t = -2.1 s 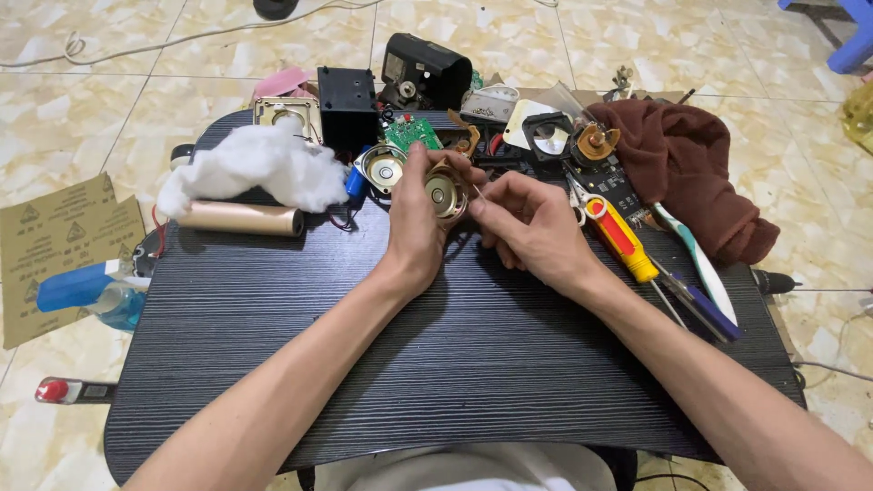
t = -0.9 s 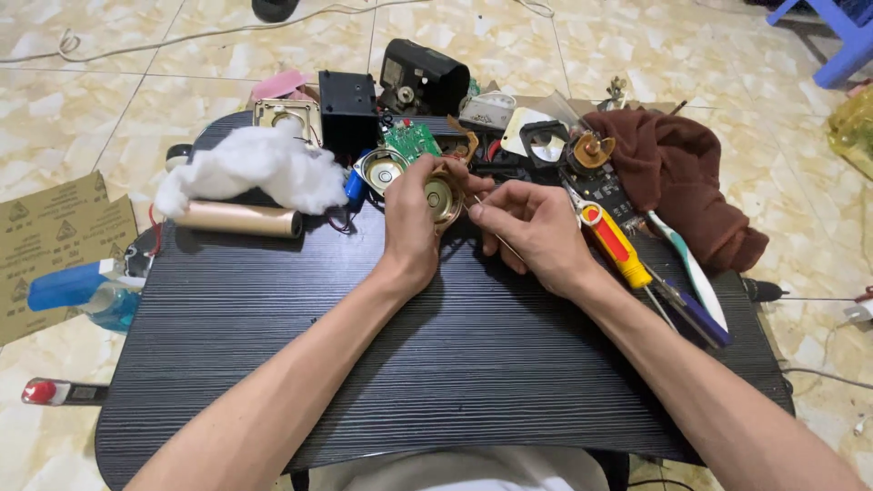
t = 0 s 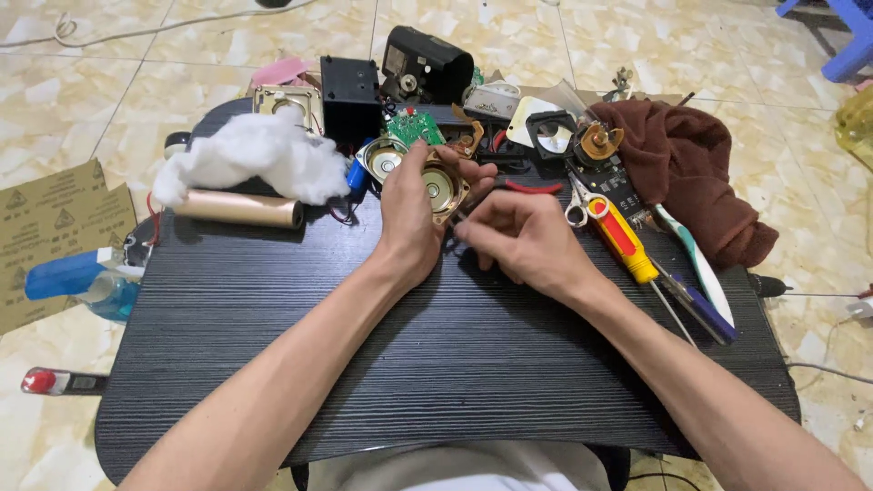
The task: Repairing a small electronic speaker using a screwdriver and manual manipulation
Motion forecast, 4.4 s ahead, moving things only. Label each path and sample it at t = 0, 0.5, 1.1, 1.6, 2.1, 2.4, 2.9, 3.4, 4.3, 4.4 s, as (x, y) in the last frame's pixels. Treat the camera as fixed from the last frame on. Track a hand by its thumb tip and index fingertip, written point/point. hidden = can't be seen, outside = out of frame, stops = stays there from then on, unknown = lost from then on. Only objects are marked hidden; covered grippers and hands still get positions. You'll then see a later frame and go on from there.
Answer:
metal tweezers: (488, 240) (550, 203) hidden hidden hidden (575, 232) stops
small dark piece of sandpaper: hidden (486, 213) (486, 213) (481, 216) (477, 218) (461, 204) (452, 214) (455, 223) (467, 199) (451, 215)
left hand: (424, 140)/(454, 156) (430, 143)/(442, 152) (412, 136)/(452, 151) (404, 134)/(449, 147) (406, 136)/(448, 148) (417, 142)/(453, 152) stops
right hand: (460, 231)/(461, 233) (540, 199)/(531, 181) (495, 226)/(485, 209) (492, 230)/(487, 222) (487, 227)/(483, 219) (466, 211)/(467, 190) (452, 226)/(448, 211) (464, 226)/(453, 217) (473, 203)/(466, 198) (452, 229)/(444, 218)

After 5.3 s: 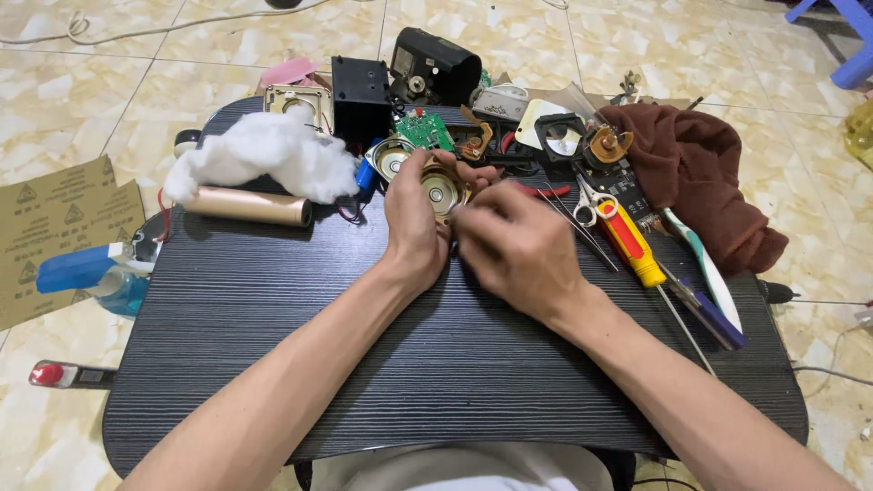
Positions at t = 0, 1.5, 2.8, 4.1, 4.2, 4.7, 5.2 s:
small dark piece of sandpaper: (452, 218) (452, 217) (448, 215) (450, 218) (461, 207) (471, 204) (467, 213)
right hand: (460, 225)/(446, 220) (459, 233)/(447, 223) (456, 236)/(445, 226) (455, 232)/(445, 226) (463, 220)/(459, 213) (478, 210)/(478, 197) (465, 200)/(472, 213)

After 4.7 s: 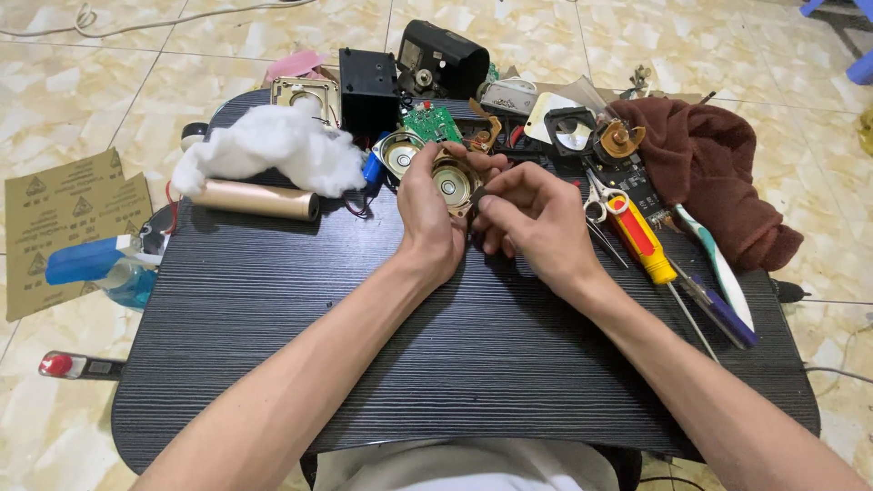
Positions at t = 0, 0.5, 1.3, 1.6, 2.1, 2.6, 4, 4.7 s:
small dark piece of sandpaper: (477, 198) (473, 207) (460, 211) (472, 198) (464, 207) (466, 207) (481, 189) hidden
left hand: (431, 145)/(461, 149) (433, 147)/(468, 148) (425, 150)/(454, 150) (427, 148)/(456, 149) (425, 146)/(453, 148) (426, 145)/(454, 147) (432, 142)/(460, 142) (431, 125)/(479, 153)
right hand: (485, 203)/(485, 190) (471, 194)/(479, 207) (457, 203)/(466, 215) (468, 189)/(474, 202) (458, 201)/(462, 211) (459, 201)/(462, 208) (482, 185)/(483, 195) (473, 194)/(475, 201)

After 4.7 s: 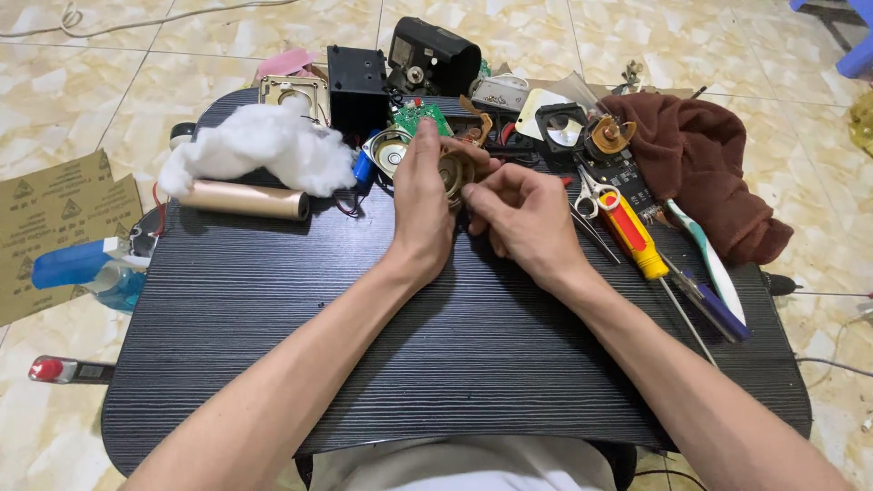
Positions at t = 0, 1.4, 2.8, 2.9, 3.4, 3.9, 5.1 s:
left hand: (422, 123)/(471, 151) (430, 131)/(470, 131) (439, 138)/(483, 134) (436, 137)/(473, 140) (418, 126)/(464, 145) (424, 126)/(468, 148) (426, 133)/(456, 148)
right hand: (465, 192)/(468, 199) (489, 179)/(487, 182) (483, 173)/(486, 180) (474, 183)/(482, 175) (473, 202)/(458, 191) (461, 212)/(453, 200) (470, 205)/(462, 204)

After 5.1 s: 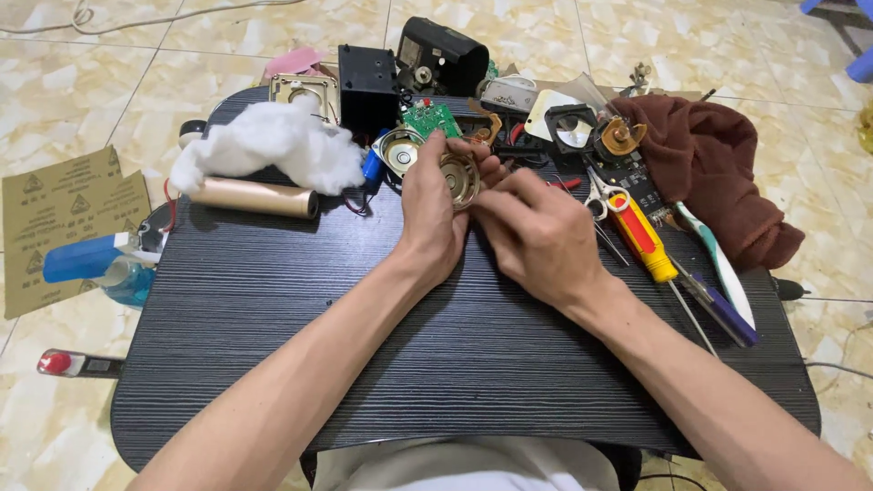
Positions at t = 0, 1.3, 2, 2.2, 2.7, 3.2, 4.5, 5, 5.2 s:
left hand: (436, 133)/(466, 149) (436, 132)/(460, 150) (436, 138)/(468, 129) (449, 145)/(492, 136) (441, 130)/(468, 149) (435, 130)/(461, 148) (436, 130)/(466, 147) (437, 140)/(467, 131) (438, 137)/(474, 145)
right hand: (480, 206)/(472, 204) (470, 221)/(454, 209) (487, 212)/(461, 204) (507, 191)/(478, 182) (489, 211)/(466, 201) (478, 228)/(452, 210) (496, 208)/(473, 196) (501, 198)/(481, 191) (497, 206)/(474, 195)

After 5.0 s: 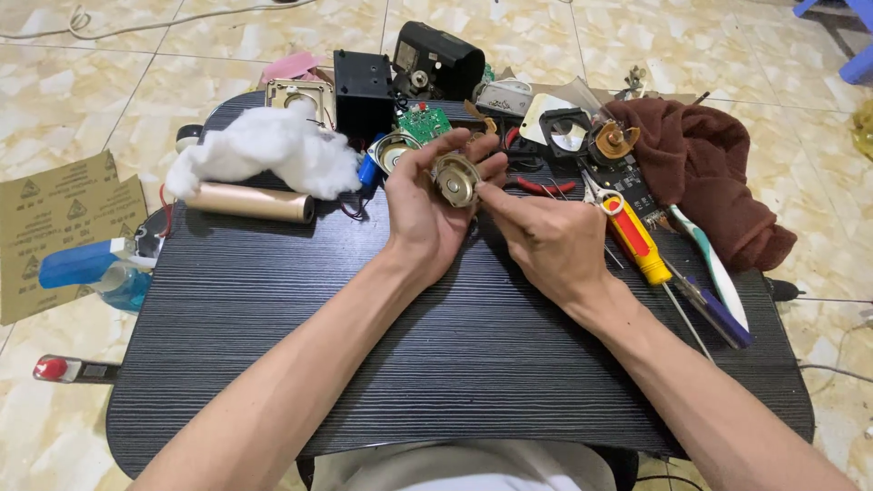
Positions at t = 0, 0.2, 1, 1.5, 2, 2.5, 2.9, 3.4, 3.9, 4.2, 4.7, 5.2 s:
left hand: (432, 144)/(462, 135) (433, 141)/(468, 149) (427, 135)/(450, 157) (449, 140)/(486, 153) (419, 140)/(457, 164) (418, 142)/(454, 164) (415, 142)/(451, 164) (415, 140)/(450, 162) (413, 139)/(453, 163) stops
right hand: (496, 201)/(476, 195) (492, 209)/(469, 199) (468, 230)/(448, 219) (501, 200)/(476, 189) (488, 207)/(468, 197) (487, 216)/(467, 202) (490, 225)/(462, 206) (485, 225)/(461, 207) (476, 234)/(454, 217) (483, 213)/(467, 197) (484, 227)/(459, 210) (478, 232)/(452, 217)

